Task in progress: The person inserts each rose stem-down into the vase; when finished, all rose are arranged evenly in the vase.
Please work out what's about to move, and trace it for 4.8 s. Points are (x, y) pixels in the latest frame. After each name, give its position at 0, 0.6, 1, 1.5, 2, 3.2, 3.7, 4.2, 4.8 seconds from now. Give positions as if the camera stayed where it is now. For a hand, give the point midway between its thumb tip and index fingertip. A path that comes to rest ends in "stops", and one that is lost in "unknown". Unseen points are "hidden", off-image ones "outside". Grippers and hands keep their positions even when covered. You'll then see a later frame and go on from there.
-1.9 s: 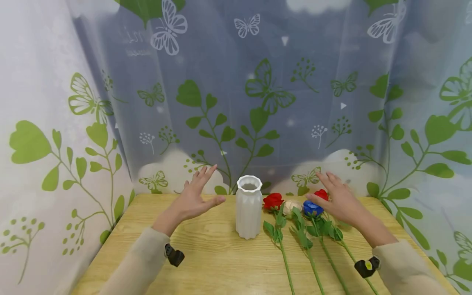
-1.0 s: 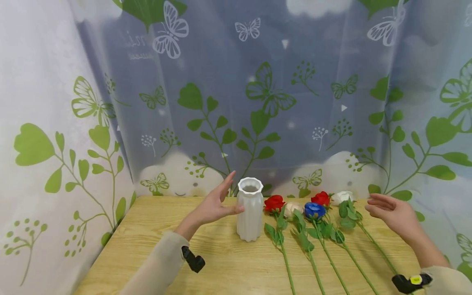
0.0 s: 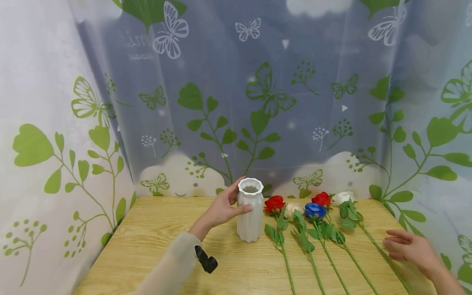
white rose: (343, 199) (343, 199) (349, 198) (358, 197) (353, 178) (361, 159) (372, 156) (368, 151) (366, 141)
right hand: (376, 232) (374, 240) (373, 241) (371, 241) (366, 226) (333, 197) (327, 185) (317, 175) (303, 162)

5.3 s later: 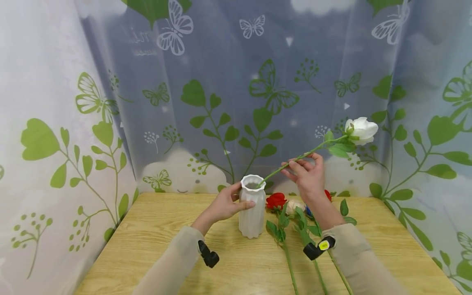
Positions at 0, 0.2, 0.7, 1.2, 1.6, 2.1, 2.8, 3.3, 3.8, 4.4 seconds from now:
white rose: (361, 130) (349, 126) (325, 121) (310, 121) (298, 119) (294, 125) (263, 140) stops
right hand: (294, 157) (288, 158) (278, 159) (271, 162) (266, 165) (267, 162) (268, 162) (270, 164) (293, 167) (331, 184)

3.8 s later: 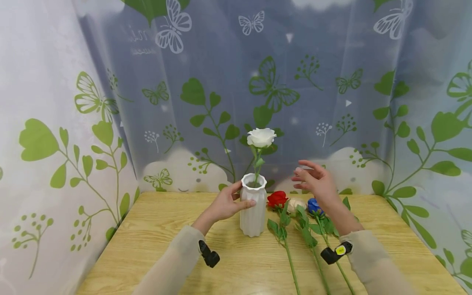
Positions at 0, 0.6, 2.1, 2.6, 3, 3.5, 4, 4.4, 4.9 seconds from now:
red rose: (325, 195) (325, 195) (325, 195) (340, 197) (338, 196) (338, 184) (332, 168) (335, 152) (340, 137)
right hand: (294, 165) (332, 182) (345, 229) (342, 230) (342, 230) (343, 222) (333, 206) (326, 195) (318, 179)

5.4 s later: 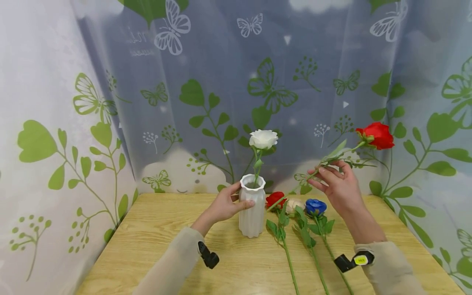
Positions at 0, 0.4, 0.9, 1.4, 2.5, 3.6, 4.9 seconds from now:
red rose: (376, 136) (388, 144) (371, 132) (343, 123) (296, 130) (280, 140) (284, 141)
right hand: (318, 165) (321, 157) (305, 155) (285, 157) (268, 167) (262, 177) (315, 192)

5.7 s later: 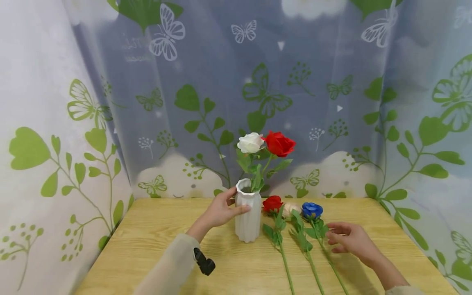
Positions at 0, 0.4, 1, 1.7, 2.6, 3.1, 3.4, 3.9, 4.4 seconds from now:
blue rose: (312, 211) (312, 211) (316, 210) (324, 211) (343, 167) (354, 155) (362, 155) (361, 149) (350, 145)
right hand: (322, 226) (322, 237) (317, 244) (321, 236) (314, 194) (313, 177) (311, 169) (304, 160) (292, 158)

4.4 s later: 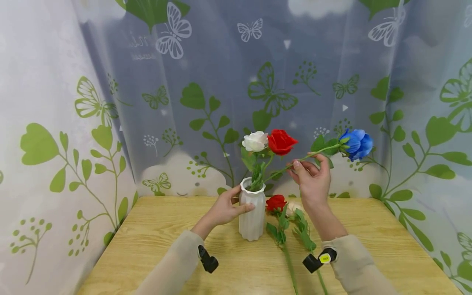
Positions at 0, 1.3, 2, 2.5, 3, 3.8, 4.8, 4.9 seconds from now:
blue rose: (356, 144) (300, 145) (298, 143) (292, 147) (281, 155) stops
right hand: (297, 157) (268, 169) (273, 163) (271, 165) (265, 173) (263, 177) (301, 187) (305, 191)

